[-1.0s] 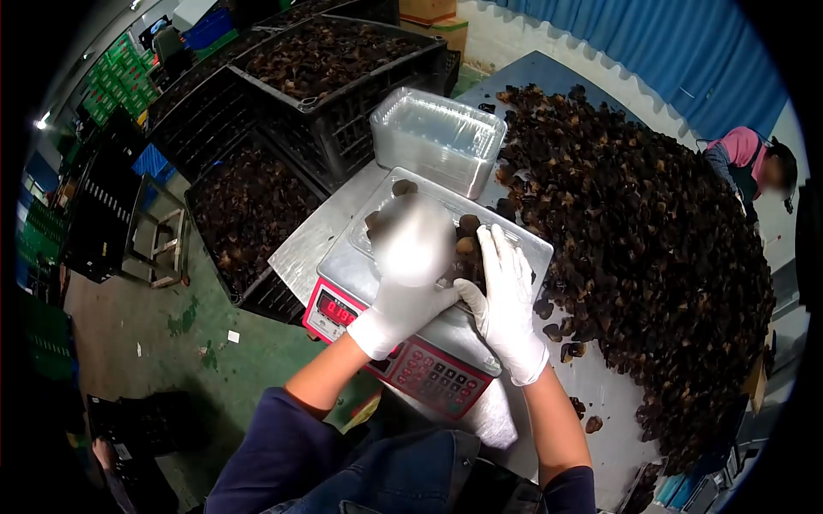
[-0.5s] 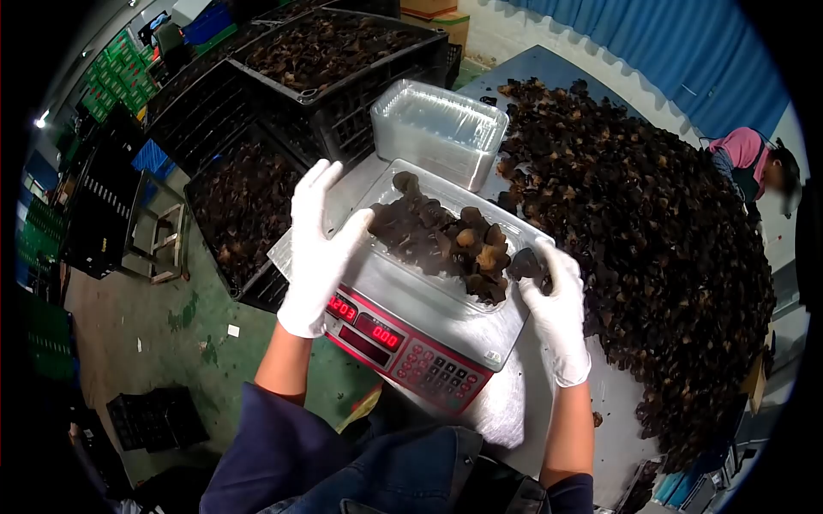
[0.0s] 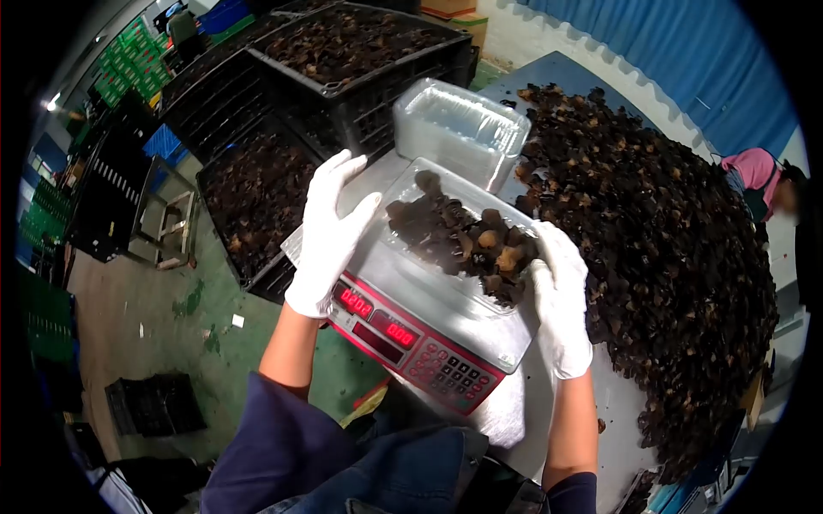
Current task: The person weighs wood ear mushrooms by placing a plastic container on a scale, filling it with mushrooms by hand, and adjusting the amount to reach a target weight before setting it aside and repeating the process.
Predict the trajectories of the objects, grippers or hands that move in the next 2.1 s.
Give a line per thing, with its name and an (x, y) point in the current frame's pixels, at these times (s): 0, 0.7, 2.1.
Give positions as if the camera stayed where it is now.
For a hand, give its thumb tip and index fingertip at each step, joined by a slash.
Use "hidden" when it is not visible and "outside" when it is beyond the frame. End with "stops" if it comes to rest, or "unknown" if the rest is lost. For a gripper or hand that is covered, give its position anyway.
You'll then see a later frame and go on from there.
clear plastic container of wood ear mushrooms: (463, 239) (464, 240) (476, 257)
left hand: (372, 198)/(362, 161) (413, 197)/(395, 163) (547, 318)/(564, 285)
right hand: (540, 265)/(539, 229) (561, 275)/(577, 247) (613, 339)/(609, 323)

